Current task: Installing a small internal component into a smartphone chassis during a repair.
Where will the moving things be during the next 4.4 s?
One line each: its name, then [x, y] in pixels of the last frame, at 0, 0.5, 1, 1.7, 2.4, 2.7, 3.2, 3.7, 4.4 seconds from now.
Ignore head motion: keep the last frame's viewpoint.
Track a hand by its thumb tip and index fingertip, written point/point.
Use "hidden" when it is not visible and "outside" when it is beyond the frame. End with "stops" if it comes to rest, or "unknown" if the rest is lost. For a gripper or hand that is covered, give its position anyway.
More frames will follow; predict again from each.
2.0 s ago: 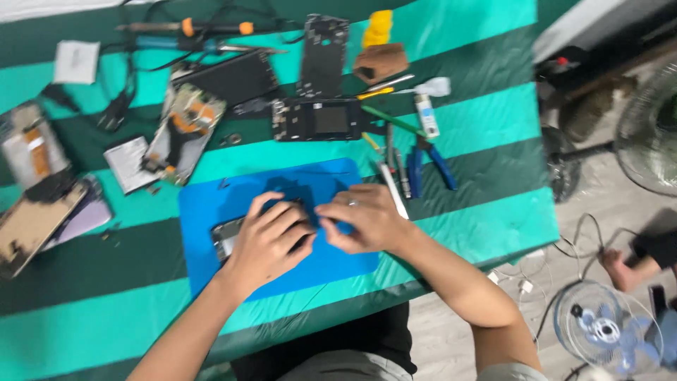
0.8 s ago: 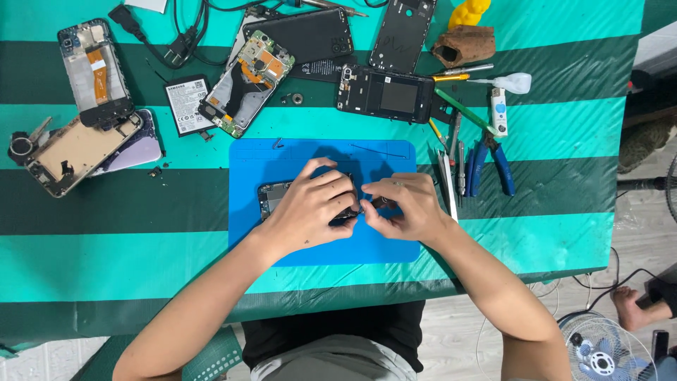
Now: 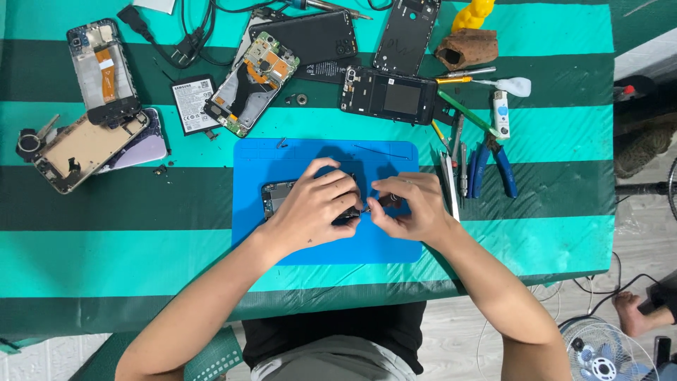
right hand: [369, 194]/[371, 183] [368, 196]/[370, 183] [365, 202]/[364, 187] [365, 201]/[365, 187] [365, 201]/[363, 190] [377, 210]/[357, 194] [374, 205]/[358, 197] [365, 211]/[358, 198] [374, 206]/[357, 186]

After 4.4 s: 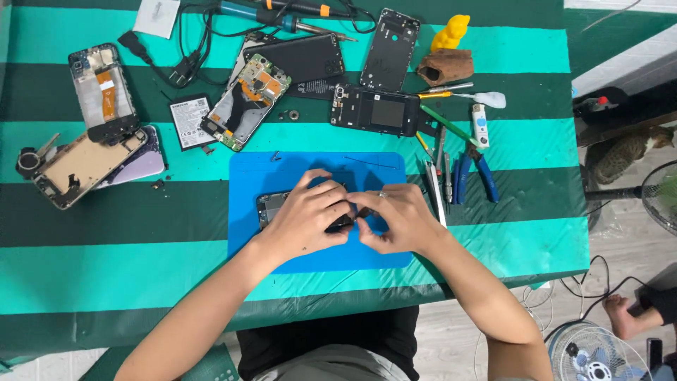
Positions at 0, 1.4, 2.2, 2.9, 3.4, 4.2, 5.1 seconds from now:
black precision screwdriver: [366, 212] [380, 182] [381, 208] stops
left hand: [350, 222]/[345, 214] [345, 227]/[341, 198] [335, 220]/[334, 179] [335, 222]/[334, 185] stops
right hand: [363, 213]/[346, 194] [377, 188]/[374, 157] [375, 216]/[366, 212] [362, 212]/[364, 215] [359, 209]/[364, 213] [358, 211]/[365, 213] [362, 215]/[371, 212]

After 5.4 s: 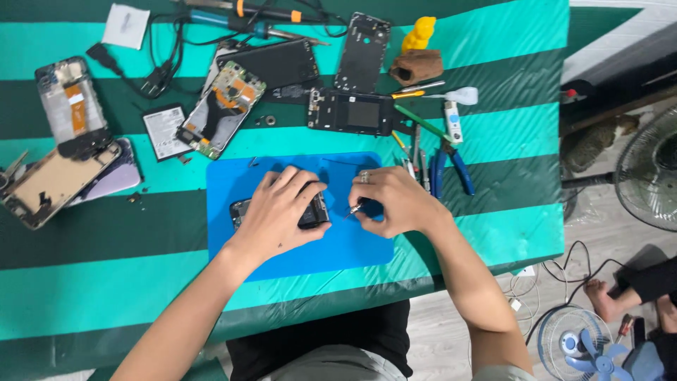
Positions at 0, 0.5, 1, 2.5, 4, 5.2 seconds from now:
open smartphone chassis with black battery: [279, 214] [284, 213] [284, 216] [276, 214] [271, 218] [294, 241]
black precision screwdriver: [368, 204] [405, 205] [403, 212] [350, 200] [323, 208] [323, 208]
small narrow black speaker module: hidden hidden hidden hidden [350, 183] [328, 179]
left hand: [327, 220]/[322, 189] [332, 218]/[327, 196] [330, 221]/[331, 189] [316, 230]/[321, 173] [317, 233]/[310, 173] [301, 195]/[311, 175]
right hand: [355, 214]/[367, 210] [361, 211]/[368, 202] [365, 210]/[372, 202] [355, 205]/[358, 198] [356, 174]/[351, 175] [338, 183]/[331, 181]

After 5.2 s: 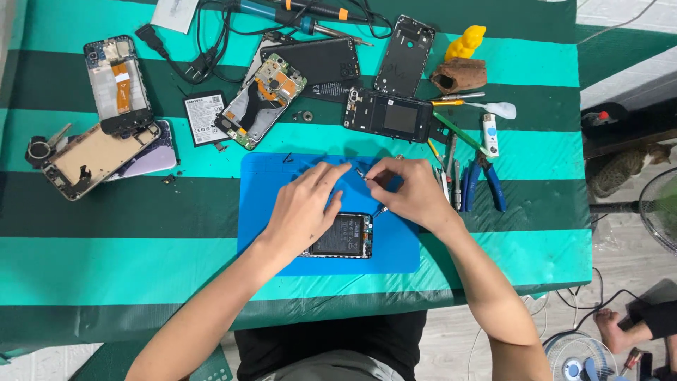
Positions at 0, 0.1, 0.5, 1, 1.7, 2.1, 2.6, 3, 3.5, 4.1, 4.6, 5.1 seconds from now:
small narrow black speaker module: [364, 177] [359, 178] [349, 190] [353, 187] [356, 182] [356, 183] [357, 183] [361, 181] [360, 183] [360, 177] [345, 161] [321, 137]
left hand: [337, 190]/[349, 171] [334, 188]/[348, 173] [342, 188]/[344, 188] [344, 187]/[341, 190] [341, 182]/[343, 188] [341, 184]/[341, 191] [341, 181]/[346, 183] [339, 178]/[347, 176] [342, 181]/[350, 179] [337, 176]/[346, 174] [322, 165]/[330, 161] [298, 143]/[303, 137]
right hand: [374, 182]/[367, 180] [370, 186]/[364, 183] [357, 186]/[361, 195] [368, 194]/[365, 185] [372, 185]/[368, 179] [374, 184]/[368, 183] [377, 183]/[369, 184] [382, 184]/[374, 173] [375, 188]/[373, 185] [379, 184]/[381, 184] [385, 173]/[386, 175] [356, 187]/[355, 186]

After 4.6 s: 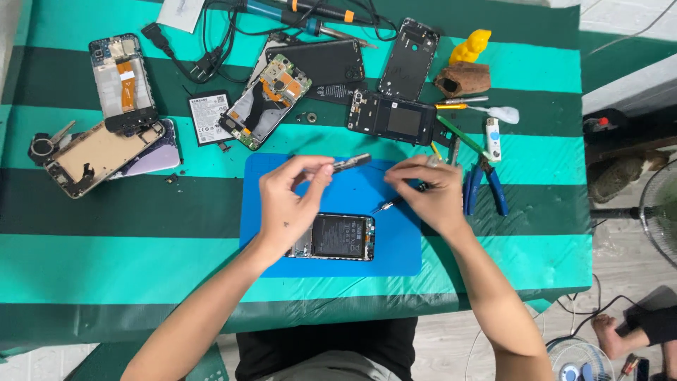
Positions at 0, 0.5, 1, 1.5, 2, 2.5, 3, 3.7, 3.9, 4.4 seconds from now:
small narrow black speaker module: [350, 163] [327, 139] [307, 135] [311, 139] [311, 134] [315, 136] [314, 138] [308, 134] [312, 137] [318, 140]
left hand: [327, 166]/[335, 162] [304, 143]/[309, 138] [289, 138]/[295, 133] [293, 141]/[298, 136] [294, 136]/[299, 131] [295, 138]/[300, 133] [295, 141]/[300, 136] [291, 139]/[296, 134] [295, 141]/[298, 135] [298, 144]/[304, 139]
right hand: [389, 176]/[390, 177] [360, 188]/[358, 188] [357, 190]/[363, 189] [364, 179]/[368, 174] [369, 185]/[369, 184] [360, 182]/[362, 183] [359, 180]/[363, 179] [365, 172]/[363, 172] [364, 172]/[359, 173] [369, 172]/[358, 168]

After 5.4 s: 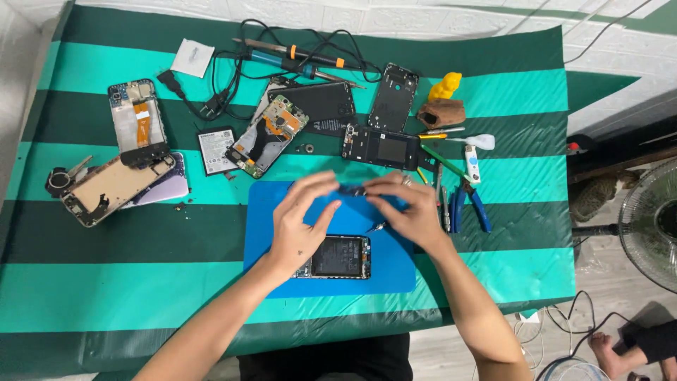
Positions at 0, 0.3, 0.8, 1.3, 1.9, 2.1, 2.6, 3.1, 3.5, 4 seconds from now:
open smartphone chassis with black battery: [329, 257] [329, 257] [329, 257] [327, 252] [325, 234] [327, 228] [338, 216] [334, 194] [326, 201] [328, 210]
small narrow black speaker module: [357, 192] [382, 176] [375, 177] stops
left hand: [336, 199]/[342, 184] [337, 214]/[347, 197] [345, 285]/[339, 234] [336, 276]/[334, 233] [332, 257]/[331, 213] [334, 252]/[335, 207] [337, 232]/[357, 189] [345, 230]/[345, 210] [320, 217]/[329, 198] [335, 219]/[329, 189]
right hand: [367, 195]/[365, 192] [390, 180]/[387, 178] [388, 198]/[389, 200] [383, 212]/[384, 214] [355, 263]/[347, 202] [350, 248]/[345, 198] [344, 236]/[354, 191] [345, 218]/[370, 179] [358, 229]/[356, 204] [388, 206]/[388, 206]

